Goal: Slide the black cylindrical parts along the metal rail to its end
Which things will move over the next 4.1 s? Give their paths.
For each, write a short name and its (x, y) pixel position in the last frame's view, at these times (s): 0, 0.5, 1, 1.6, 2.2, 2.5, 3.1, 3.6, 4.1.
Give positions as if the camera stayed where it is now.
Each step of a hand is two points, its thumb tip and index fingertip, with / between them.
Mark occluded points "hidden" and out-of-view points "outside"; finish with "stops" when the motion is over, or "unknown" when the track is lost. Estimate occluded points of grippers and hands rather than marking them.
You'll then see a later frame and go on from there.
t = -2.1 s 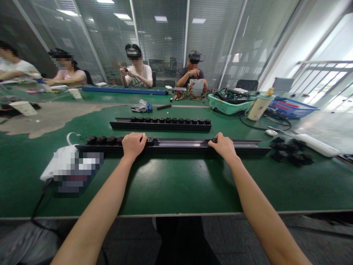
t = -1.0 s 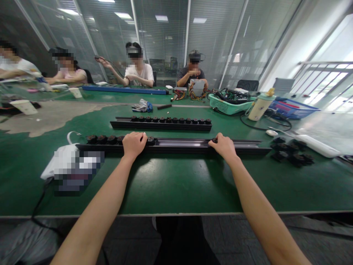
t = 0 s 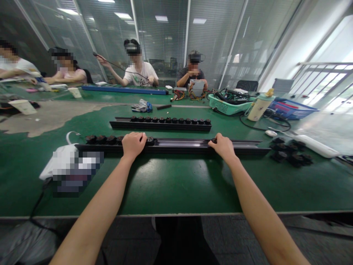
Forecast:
black cylindrical part: (215, 141) (215, 140) (215, 141) (218, 141) (220, 141) (221, 140) stops
right hand: (211, 142)/(215, 141) (211, 142)/(215, 141) (211, 141)/(215, 141) (214, 141)/(217, 141) (216, 141)/(221, 141) (216, 141)/(222, 141) (216, 141)/(222, 141) stops

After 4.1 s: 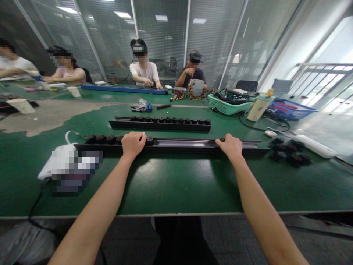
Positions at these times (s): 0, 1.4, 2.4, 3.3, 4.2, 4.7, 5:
right hand: (218, 140)/(224, 141) (219, 140)/(226, 141) (221, 141)/(228, 141) (224, 141)/(230, 141) stops

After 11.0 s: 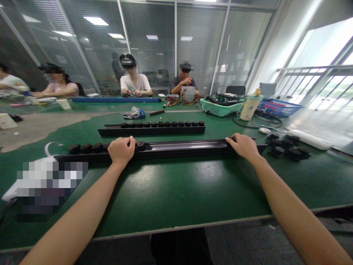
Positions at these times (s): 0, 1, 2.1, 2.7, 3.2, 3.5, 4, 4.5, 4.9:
right hand: (227, 138)/(231, 141) (229, 138)/(234, 141) (231, 138)/(235, 141) (232, 138)/(236, 141) (234, 138)/(238, 141) stops

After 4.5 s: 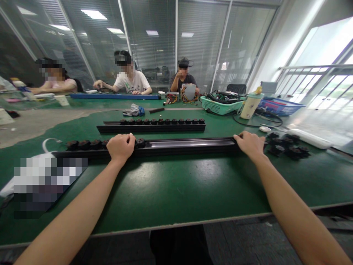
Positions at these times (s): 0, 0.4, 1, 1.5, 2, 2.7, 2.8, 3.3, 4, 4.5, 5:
black cylindrical part: (241, 136) (241, 136) (241, 137) (242, 137) (245, 137) (247, 137) stops
right hand: (236, 135)/(239, 139) (236, 135)/(239, 139) (236, 135)/(238, 139) (238, 136)/(240, 139) (240, 135)/(242, 139) (242, 135)/(245, 139) (242, 135)/(245, 139) stops

